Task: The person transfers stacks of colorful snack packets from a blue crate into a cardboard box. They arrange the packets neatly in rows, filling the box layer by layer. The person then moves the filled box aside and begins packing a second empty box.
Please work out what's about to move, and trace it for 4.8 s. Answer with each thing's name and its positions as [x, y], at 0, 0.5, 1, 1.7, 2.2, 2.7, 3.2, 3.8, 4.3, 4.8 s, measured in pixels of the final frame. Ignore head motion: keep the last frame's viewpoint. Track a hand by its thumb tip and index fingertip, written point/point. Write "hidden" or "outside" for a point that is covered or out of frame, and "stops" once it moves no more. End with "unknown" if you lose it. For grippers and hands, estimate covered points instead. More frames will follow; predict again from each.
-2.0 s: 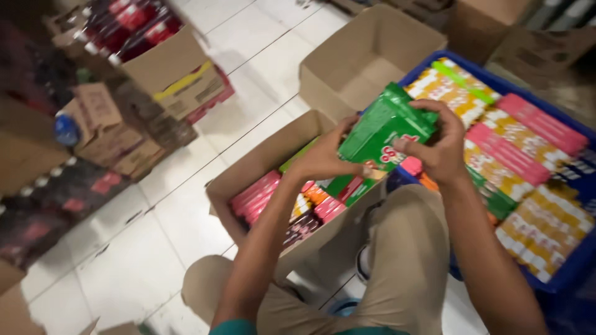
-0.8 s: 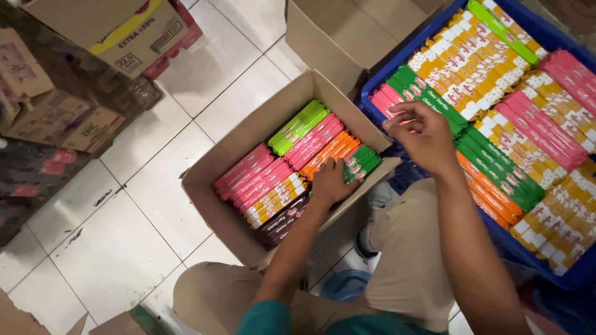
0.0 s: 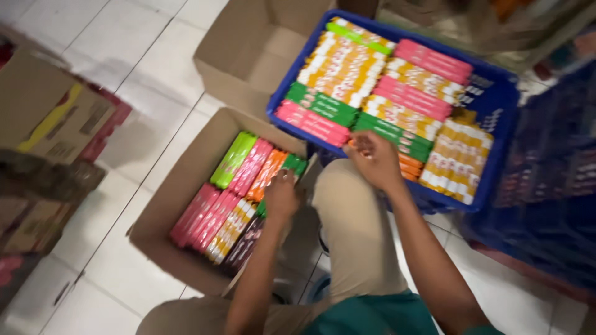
stack of yellow-white wafer packets: [441, 158] [441, 158] [441, 158] [459, 150] [466, 127] [268, 137] [254, 157] [270, 159] [263, 173] [263, 173]
stack of yellow-white wafer packets: [470, 166] [470, 166] [470, 166] [470, 166] [470, 166] [470, 166] [470, 166] [470, 166] [470, 166] [468, 153]
left hand: [301, 191]/[293, 174] [413, 187]/[415, 171] [407, 186]/[406, 174] [406, 187]/[402, 175] [384, 170]/[382, 150] [254, 159]/[250, 128] [260, 169]/[241, 162] [282, 179]/[258, 159] [313, 157]/[309, 143] [394, 190]/[390, 174]
right hand: [350, 150]/[353, 136] [451, 124]/[460, 116] [443, 121]/[457, 122] [453, 138]/[476, 124] [480, 106]/[505, 97] [271, 116]/[270, 85] [277, 101]/[280, 91] [278, 107]/[278, 92] [312, 116]/[315, 104] [445, 164]/[463, 160]

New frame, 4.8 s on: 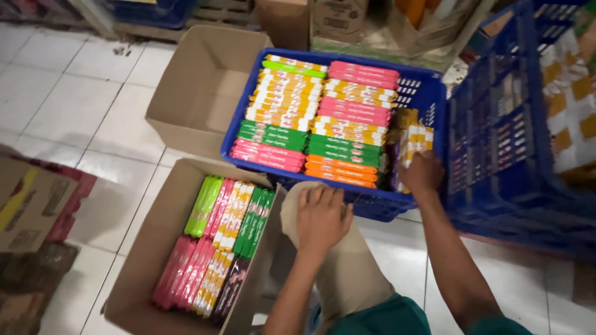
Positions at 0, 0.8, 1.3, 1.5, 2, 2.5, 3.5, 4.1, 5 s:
stack of yellow-white wafer packets: [415, 151] [412, 147] [401, 141] [366, 131] [172, 195] [207, 202] [207, 220] stops
stack of orange wafer packets: [341, 171] [341, 171] [341, 171] [341, 171] [341, 171] [341, 171] [341, 171] [337, 174] [326, 167]
left hand: [349, 205]/[342, 191] [348, 205]/[340, 192] [336, 209]/[329, 199] [308, 190]/[294, 166] [186, 207]/[160, 199] [217, 219]/[199, 207] [265, 228]/[266, 206] [264, 231]/[267, 219] [269, 231]/[269, 224]
right hand: [399, 166]/[415, 158] [390, 164]/[404, 142] [402, 140]/[416, 121] [378, 132]/[390, 106] [198, 163]/[197, 139] [207, 155]/[204, 140] [295, 159]/[295, 144] [364, 182]/[369, 171] [321, 182]/[317, 152]

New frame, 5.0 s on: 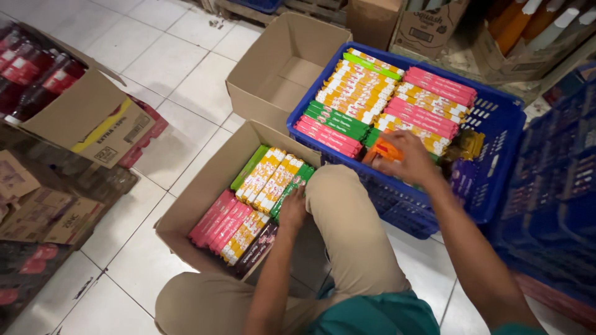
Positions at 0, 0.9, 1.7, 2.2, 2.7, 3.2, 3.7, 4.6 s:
stack of orange wafer packets: [386, 152] [281, 117] [251, 158] [252, 165] stops
stack of pink wafer packets: [328, 137] [328, 137] [328, 137] [328, 137] [328, 137] [326, 138] [326, 127] [279, 111]
left hand: [309, 203]/[310, 198] [271, 161]/[250, 108] [260, 163]/[241, 148] [283, 164]/[265, 148] [303, 194]/[295, 177] [308, 204]/[301, 195] [308, 203]/[301, 196] [252, 181]/[233, 158]
right hand: [377, 165]/[381, 136] [284, 132]/[274, 87] [275, 111]/[278, 96] [288, 101]/[289, 89] [355, 142]/[354, 133] [355, 158]/[354, 151] [343, 118]/[339, 116] [287, 124]/[273, 91]

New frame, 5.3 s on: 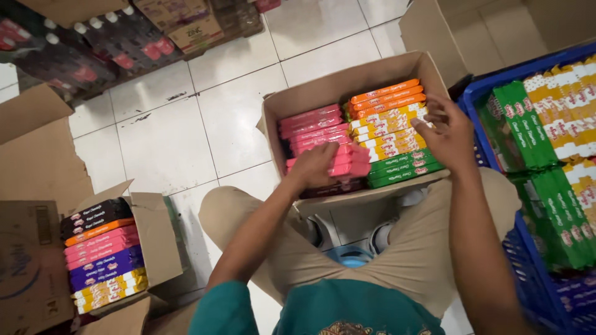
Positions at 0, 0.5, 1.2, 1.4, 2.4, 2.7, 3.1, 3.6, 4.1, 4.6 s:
stack of pink wafer packets: [335, 165] [327, 172] [324, 173] [327, 176] [336, 180] stops
stack of green wafer packets: [517, 126] [517, 126] [517, 126] [517, 126] [517, 126] [517, 126] [519, 118] [510, 111] [532, 104] [432, 114]
left hand: [337, 185]/[339, 150] [334, 178]/[345, 157] [333, 183]/[344, 159] [351, 191]/[347, 161] [368, 190]/[368, 161] [373, 191]/[392, 186] [381, 189]/[395, 187] [398, 205]/[414, 183] [393, 185]/[407, 160] [423, 150]/[444, 91]
right hand: [412, 121]/[429, 97] [417, 128]/[428, 106] [407, 130]/[415, 109] [405, 130]/[413, 111] [420, 137]/[428, 121] [520, 135]/[535, 124] [517, 153]/[539, 134] [501, 136]/[536, 113] [519, 130]/[570, 95] [445, 140]/[450, 79]

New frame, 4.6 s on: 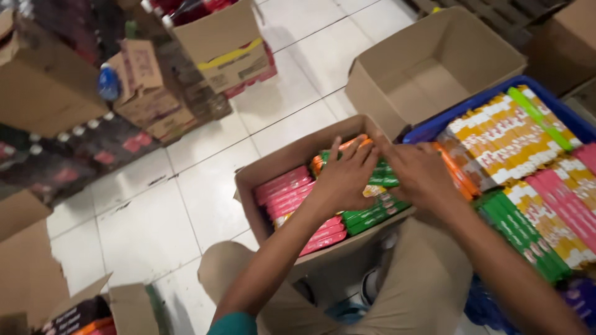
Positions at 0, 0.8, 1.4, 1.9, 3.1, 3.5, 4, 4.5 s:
stack of green wafer packets: [372, 170] [299, 206] [297, 216] stops
stack of green wafer packets: [523, 235] [523, 235] [523, 235] [523, 235] [502, 226] [496, 227] [516, 207] [370, 181]
left hand: [373, 202]/[377, 151] [304, 222]/[297, 199] [301, 229]/[301, 206] [319, 228]/[305, 200] [467, 276]/[478, 262] [467, 275]/[475, 260] [444, 251]/[452, 224] [367, 201]/[374, 155]
right hand: [392, 189]/[379, 141] [397, 170]/[399, 149] [391, 171]/[393, 153] [388, 173]/[389, 156] [496, 255]/[513, 234] [492, 255]/[524, 228] [514, 244]/[575, 192] [387, 201]/[373, 138]

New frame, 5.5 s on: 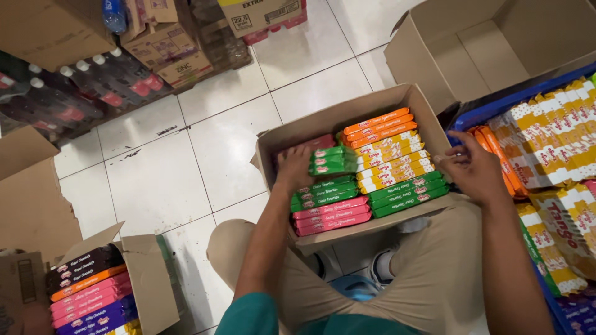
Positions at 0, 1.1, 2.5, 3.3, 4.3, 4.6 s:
stack of green wafer packets: [326, 162] [316, 157] [315, 165] [309, 169] stops
stack of yellow-white wafer packets: [568, 228] [568, 228] [568, 228] [568, 228] [546, 214] [556, 218]
left hand: [314, 180]/[312, 152] [308, 171]/[300, 148] [312, 181]/[313, 152] [377, 187]/[387, 161] [530, 267]/[542, 251] [526, 268]/[535, 253]
right hand: [438, 160]/[449, 135] [439, 160]/[446, 140] [432, 161]/[439, 140] [464, 161]/[477, 137] [556, 241]/outside [571, 249]/outside

